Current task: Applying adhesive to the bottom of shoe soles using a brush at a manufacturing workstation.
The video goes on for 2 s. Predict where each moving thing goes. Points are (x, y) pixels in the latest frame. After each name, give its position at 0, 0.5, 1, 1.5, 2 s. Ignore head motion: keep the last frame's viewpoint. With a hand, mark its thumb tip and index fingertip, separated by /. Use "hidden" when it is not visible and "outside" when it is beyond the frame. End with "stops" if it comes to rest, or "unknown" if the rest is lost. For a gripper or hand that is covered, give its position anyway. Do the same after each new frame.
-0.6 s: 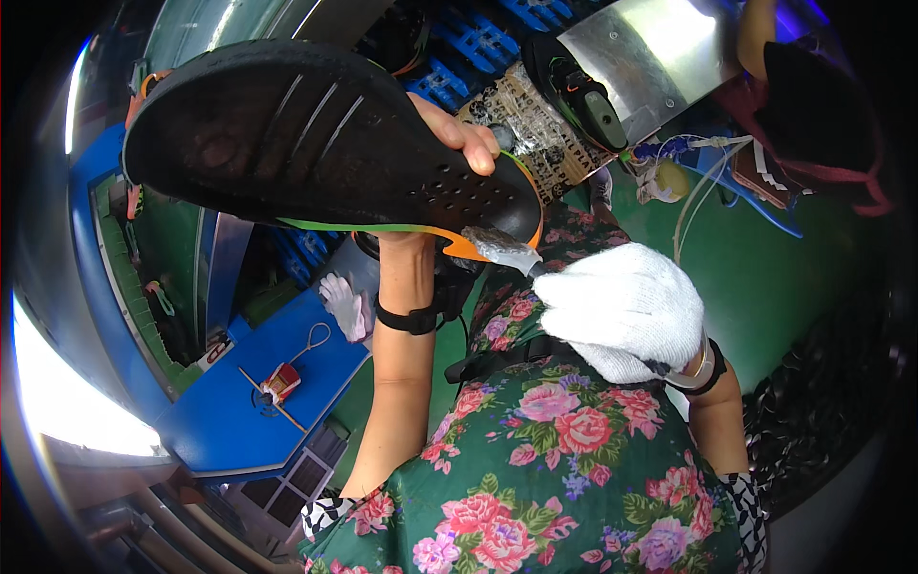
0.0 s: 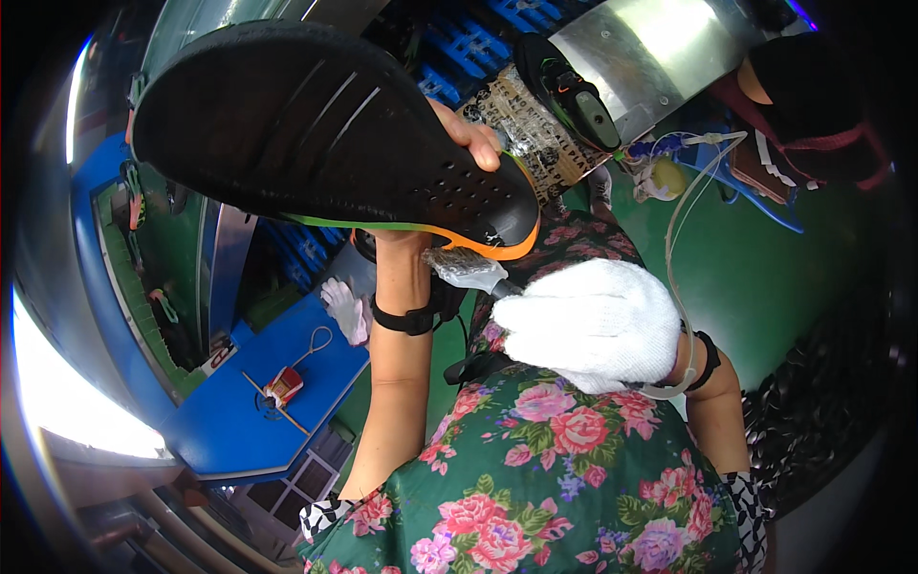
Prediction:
black shoe sole with orange and green trim: (337, 136) (344, 140) (372, 112) (452, 111) (485, 135)
glue brush with feed tube: (476, 273) (508, 234) (510, 218) (491, 275) (484, 264)
left hand: (365, 184)/(447, 137) (315, 208)/(438, 137) (357, 155)/(460, 120) (319, 132)/(484, 77) (362, 123)/(510, 111)
right hand: (541, 345)/(514, 338) (562, 300)/(543, 296) (567, 283)/(551, 275) (543, 316)/(522, 306) (538, 314)/(514, 311)

